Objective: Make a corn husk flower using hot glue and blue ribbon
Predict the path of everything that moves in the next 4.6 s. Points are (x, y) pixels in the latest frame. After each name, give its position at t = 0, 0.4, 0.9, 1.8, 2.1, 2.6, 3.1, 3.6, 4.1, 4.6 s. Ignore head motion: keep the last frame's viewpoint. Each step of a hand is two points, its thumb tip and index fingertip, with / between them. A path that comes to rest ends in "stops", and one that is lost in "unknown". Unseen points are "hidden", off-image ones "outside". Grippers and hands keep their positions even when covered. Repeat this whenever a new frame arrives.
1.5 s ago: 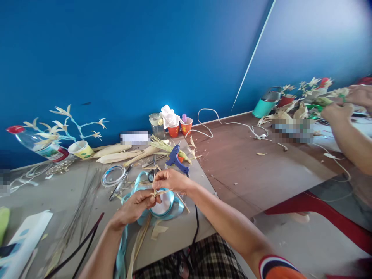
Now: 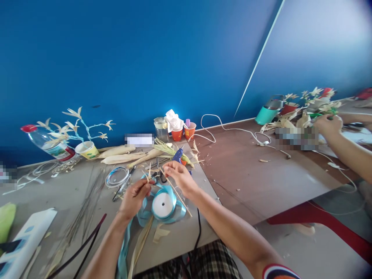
small corn husk flower on wire stem: (149, 177) (148, 177) (149, 177) (150, 176) (141, 173) (136, 174) (138, 175) (130, 170) (135, 170) (135, 173)
left hand: (150, 184)/(154, 184) (150, 183)/(152, 185) (151, 184)/(153, 186) (152, 184)/(154, 185) (143, 180)/(146, 180) (140, 179)/(142, 179) (143, 183)/(145, 179) (134, 179)/(134, 177) (139, 178)/(141, 178) (139, 179)/(142, 179)
right hand: (164, 169)/(163, 169) (157, 181)/(155, 185) (158, 184)/(157, 174) (159, 186)/(156, 171) (161, 178)/(157, 178) (147, 202)/(146, 201) (152, 196)/(155, 202) (166, 174)/(163, 177) (167, 172)/(163, 170) (156, 173)/(156, 173)

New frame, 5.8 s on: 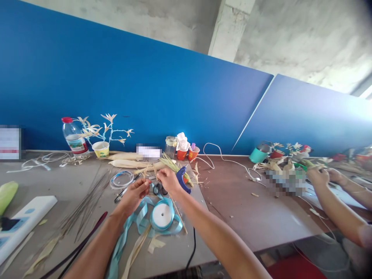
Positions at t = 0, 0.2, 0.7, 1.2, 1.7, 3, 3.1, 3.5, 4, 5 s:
small corn husk flower on wire stem: (145, 176) (148, 176) (150, 178) (149, 178) (152, 179) (156, 185) (157, 184) (153, 182) (153, 181) (157, 182)
left hand: (149, 183)/(151, 183) (152, 185)/(151, 186) (153, 186)/(152, 188) (154, 185)/(153, 189) (157, 186)/(155, 191) (159, 191)/(158, 195) (159, 190)/(157, 195) (159, 193)/(154, 197) (158, 197)/(154, 199) (154, 182)/(159, 186)
right hand: (158, 173)/(157, 177) (155, 178)/(155, 181) (155, 179)/(155, 182) (154, 181)/(155, 183) (156, 185)/(156, 189) (162, 190)/(160, 194) (163, 190)/(161, 194) (169, 185)/(167, 188) (174, 181)/(173, 184) (165, 180)/(166, 184)

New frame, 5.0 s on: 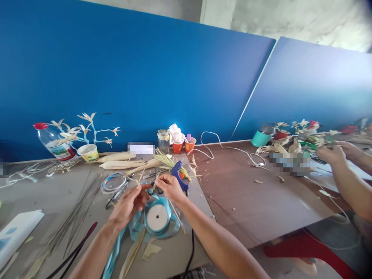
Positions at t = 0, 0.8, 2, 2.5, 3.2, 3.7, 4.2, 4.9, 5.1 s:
left hand: (142, 185)/(149, 188) (149, 195)/(148, 197) (144, 189)/(144, 191) (150, 191)/(153, 192) (152, 192)/(152, 196) (150, 190)/(147, 193) stops

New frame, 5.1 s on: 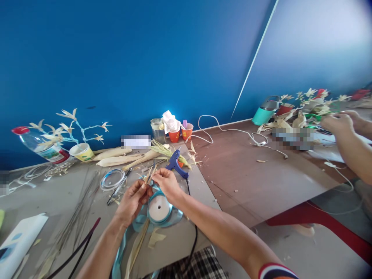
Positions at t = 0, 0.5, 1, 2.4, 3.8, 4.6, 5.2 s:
small corn husk flower on wire stem: (148, 178) (148, 178) (148, 178) (145, 175) (136, 173) (133, 173) (135, 175)
blue hot glue gun: (175, 162) (175, 162) (175, 162) (175, 162) (173, 162) (164, 172) (155, 186)
left hand: (147, 184)/(145, 190) (147, 184)/(147, 190) (147, 185)/(147, 187) (144, 183)/(143, 183) (136, 181)/(138, 182) (133, 180)/(135, 182) (135, 179)/(136, 184)
right hand: (153, 176)/(156, 179) (152, 177)/(155, 180) (152, 176)/(155, 180) (150, 176)/(151, 180) (180, 173)/(180, 165) (164, 183)/(163, 177) (158, 196)/(160, 193)

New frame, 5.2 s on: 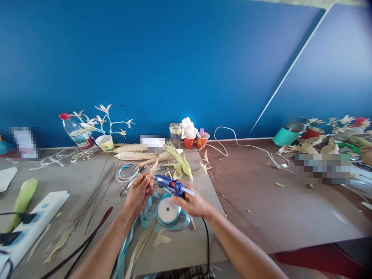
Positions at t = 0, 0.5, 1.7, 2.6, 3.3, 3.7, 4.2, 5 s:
blue hot glue gun: (172, 185) hidden (171, 186) (173, 186) (190, 168) (189, 169) (199, 167) (199, 167)
left hand: (152, 175)/(151, 180) (152, 175)/(152, 180) (151, 175)/(151, 180) (151, 175)/(152, 177) (154, 179)/(154, 180) (155, 180)/(152, 182) (157, 181)/(156, 181) (157, 180)/(159, 185)

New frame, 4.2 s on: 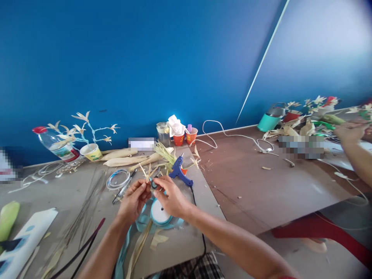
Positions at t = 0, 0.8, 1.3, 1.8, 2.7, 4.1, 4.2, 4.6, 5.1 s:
small corn husk flower on wire stem: (148, 175) (148, 178) (149, 177) (153, 186) (161, 204) (160, 190) (159, 189) (154, 185) (152, 182)
left hand: (147, 184)/(147, 184) (147, 183)/(150, 188) (148, 184)/(151, 189) (154, 191)/(152, 196) (161, 204)/(160, 210) (156, 195)/(158, 191) (155, 193)/(157, 190) (153, 187)/(152, 193) (153, 186)/(151, 189)
right hand: (156, 192)/(150, 182) (158, 184)/(155, 181) (160, 177)/(158, 179) (165, 176)/(161, 179) (162, 189)/(164, 189) (160, 178)/(163, 182) (160, 177)/(163, 181) (159, 180)/(158, 179) (151, 189)/(154, 185)

